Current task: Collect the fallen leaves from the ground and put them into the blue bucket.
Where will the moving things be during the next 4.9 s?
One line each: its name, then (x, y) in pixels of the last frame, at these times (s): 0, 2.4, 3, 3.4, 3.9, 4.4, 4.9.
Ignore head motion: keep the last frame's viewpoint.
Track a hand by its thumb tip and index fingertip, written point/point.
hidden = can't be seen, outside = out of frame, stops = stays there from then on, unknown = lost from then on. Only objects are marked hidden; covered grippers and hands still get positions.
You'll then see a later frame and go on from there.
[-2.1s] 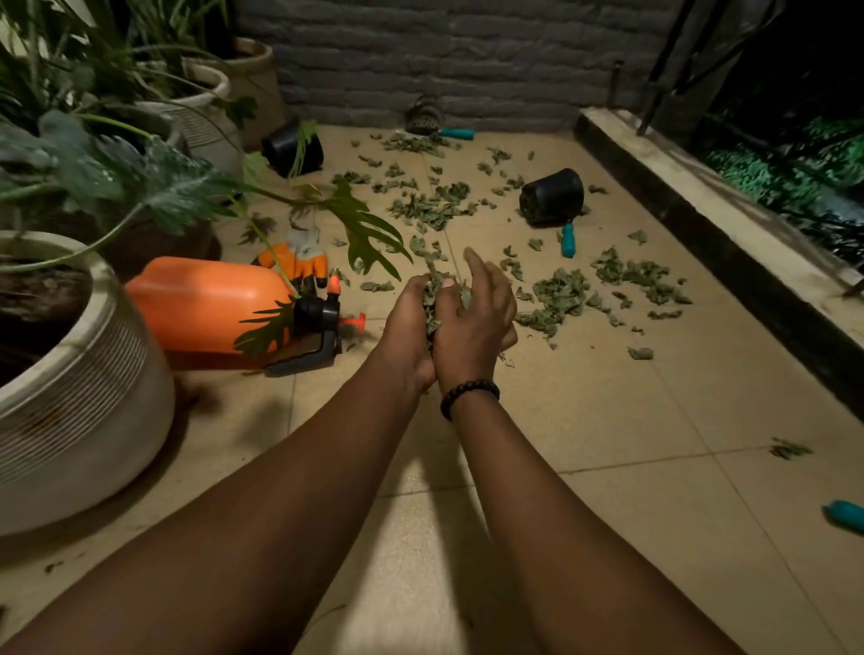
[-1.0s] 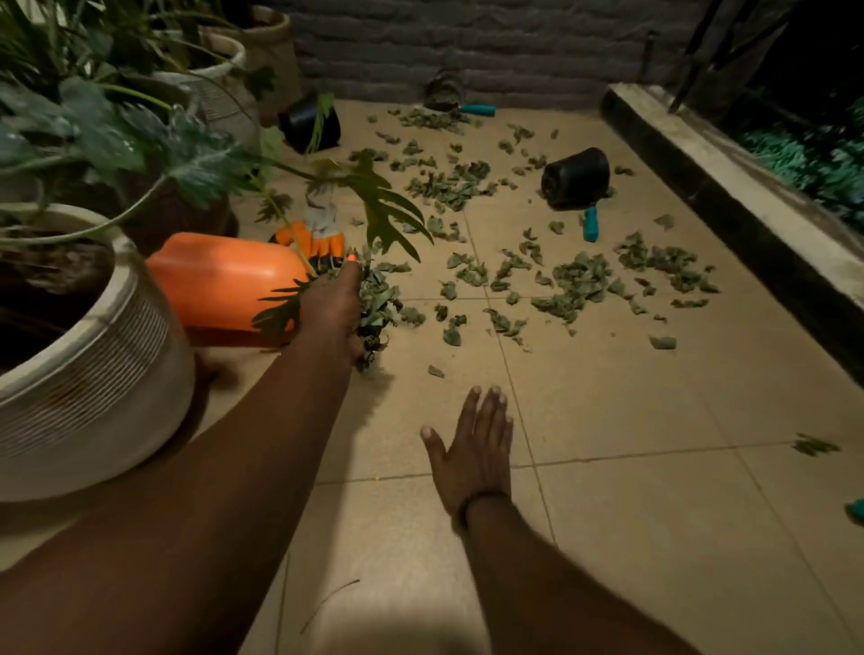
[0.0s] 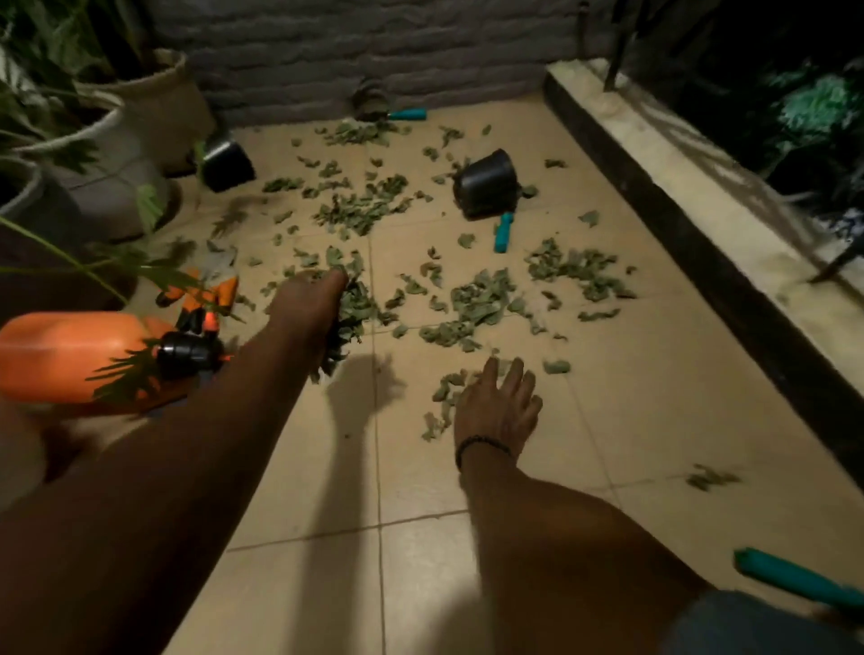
large bunch of green leaves: (348, 316) (444, 319) (510, 333) (440, 316) (357, 307) (326, 330) (306, 349)
left hand: (341, 270)/(338, 287) (454, 274)/(443, 291) (528, 286)/(512, 303) (452, 264)/(446, 281) (353, 262)/(348, 282) (312, 295)/(320, 315) (293, 320)/(295, 336)
right hand: (472, 392)/(495, 369) (732, 465)/(770, 456) (754, 483)/(813, 488) (680, 415)/(703, 407) (403, 378)/(455, 336) (448, 295)/(470, 276) (325, 335)/(340, 305)

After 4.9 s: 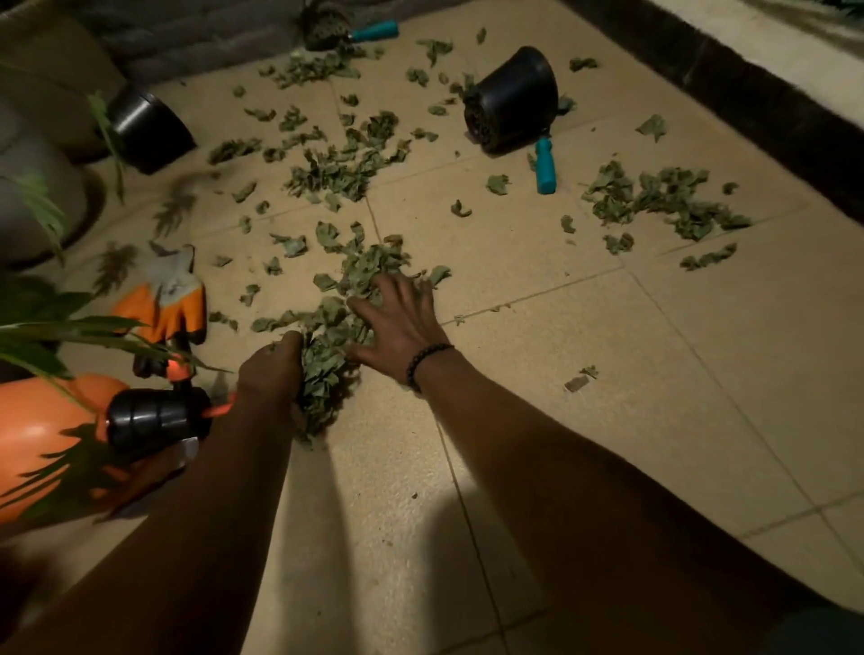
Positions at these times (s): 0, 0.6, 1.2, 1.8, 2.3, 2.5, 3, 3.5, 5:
large bunch of green leaves: (324, 371) (310, 372) (304, 373) (348, 344) (419, 205) (449, 96) hidden hidden hidden
left hand: (298, 337)/(304, 356) (295, 317)/(295, 348) (299, 320)/(311, 349) (322, 299)/(344, 319) (371, 195)/(396, 217) (388, 132)/(439, 156) outside outside/(526, 12) unknown
right hand: (346, 348)/(356, 301) (386, 281)/(395, 248) (352, 374)/(346, 333) (400, 277)/(396, 287) (418, 170)/(421, 170) (411, 83)/(424, 72) outside outside unknown

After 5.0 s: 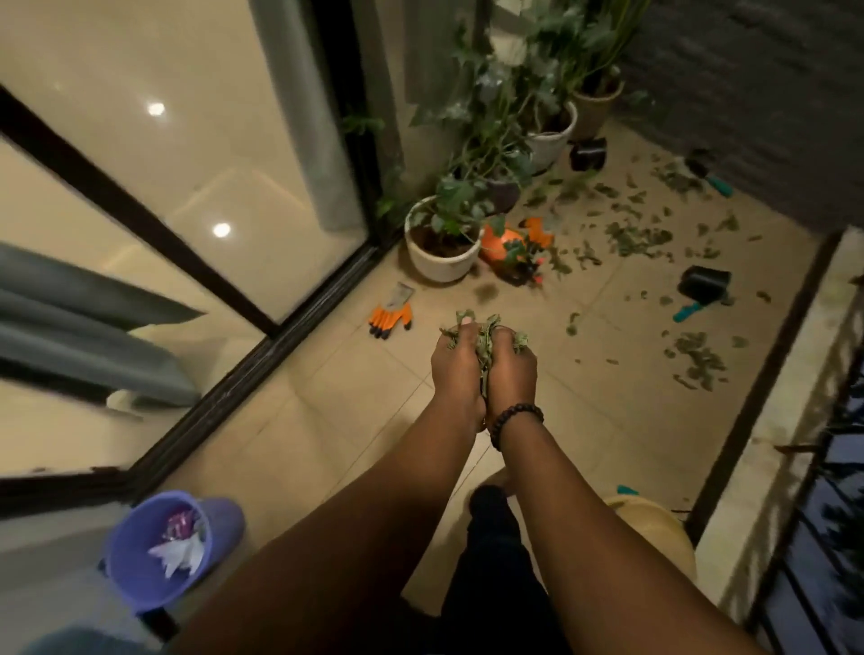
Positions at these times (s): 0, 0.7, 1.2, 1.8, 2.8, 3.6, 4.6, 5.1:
large bunch of green leaves: (483, 344) (188, 515) (174, 557) (98, 583) outside hidden hidden hidden
left hand: (472, 323)/(482, 331) (204, 476)/(234, 466) (216, 536)/(238, 515) (70, 605)/(113, 573) outside/(108, 642) (423, 484)/(414, 455) (651, 222)/(624, 222) (755, 203)/(716, 208)
right hand: (496, 336)/(484, 353) (230, 482)/(215, 488) (131, 556)/(111, 575) (119, 542)/(117, 557) outside/(179, 607) (503, 519)/(522, 477) (688, 288)/(707, 264) (761, 263)/(780, 247)

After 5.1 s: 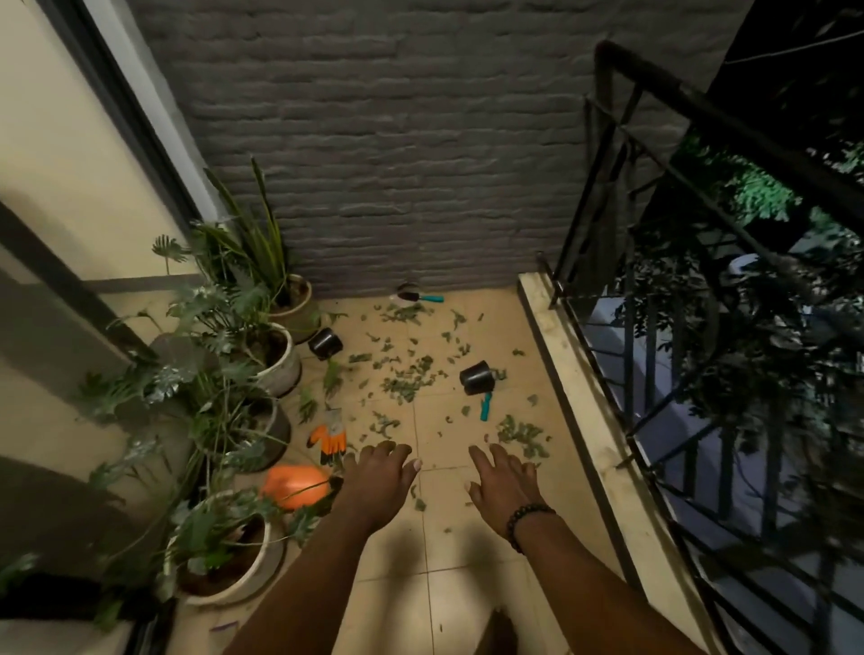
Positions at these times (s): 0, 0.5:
left hand: (420, 457)/(406, 448) (431, 398)/(424, 396)
right hand: (469, 479)/(472, 445) (480, 416)/(485, 392)

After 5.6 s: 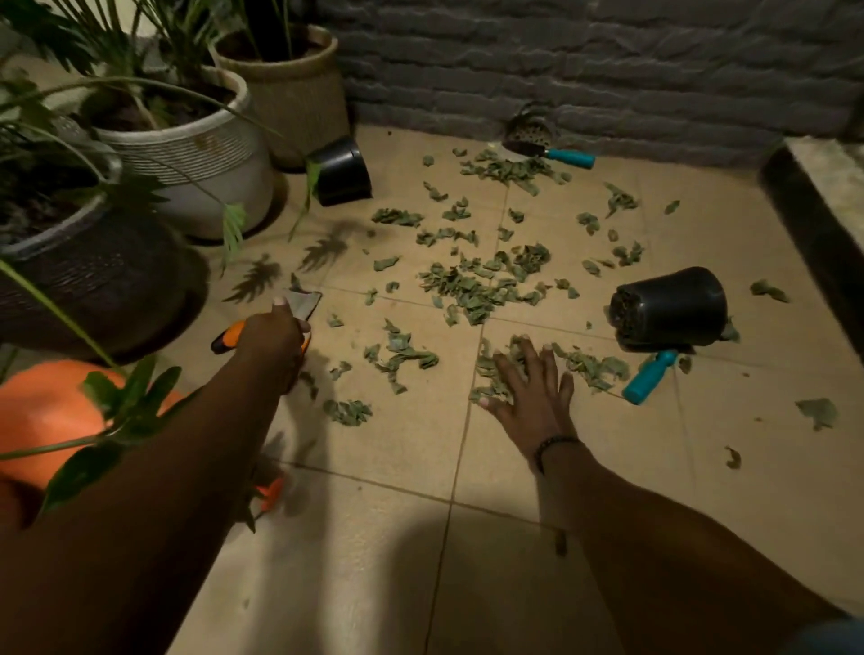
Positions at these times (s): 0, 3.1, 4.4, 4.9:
small bunch of green leaves: hidden (210, 383) (282, 280) (315, 306)
left hand: (283, 303)/(300, 320) (170, 354)/(190, 367) (274, 264)/(300, 266) (282, 269)/(310, 284)
right hand: (486, 396)/(498, 353) (278, 474)/(256, 435) (282, 254)/(281, 229) (333, 250)/(359, 231)

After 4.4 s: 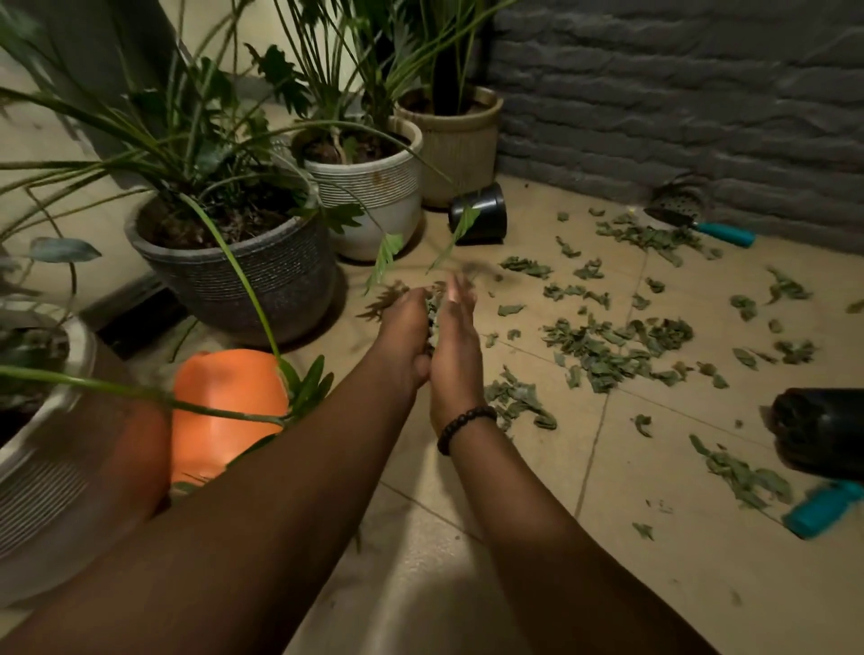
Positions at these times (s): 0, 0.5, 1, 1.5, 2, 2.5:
small bunch of green leaves: (435, 311) (452, 341) (375, 359) (396, 354) (443, 361) (472, 375)
left hand: (428, 294)/(448, 300) (430, 300)/(454, 318) (355, 336)/(370, 346) (387, 324)/(399, 340) (434, 329)/(458, 347) (466, 346)/(477, 359)
right hand: (451, 289)/(449, 265) (492, 293)/(514, 278) (391, 600)/(362, 556) outside (702, 496)/(720, 465) (673, 490)/(690, 464)

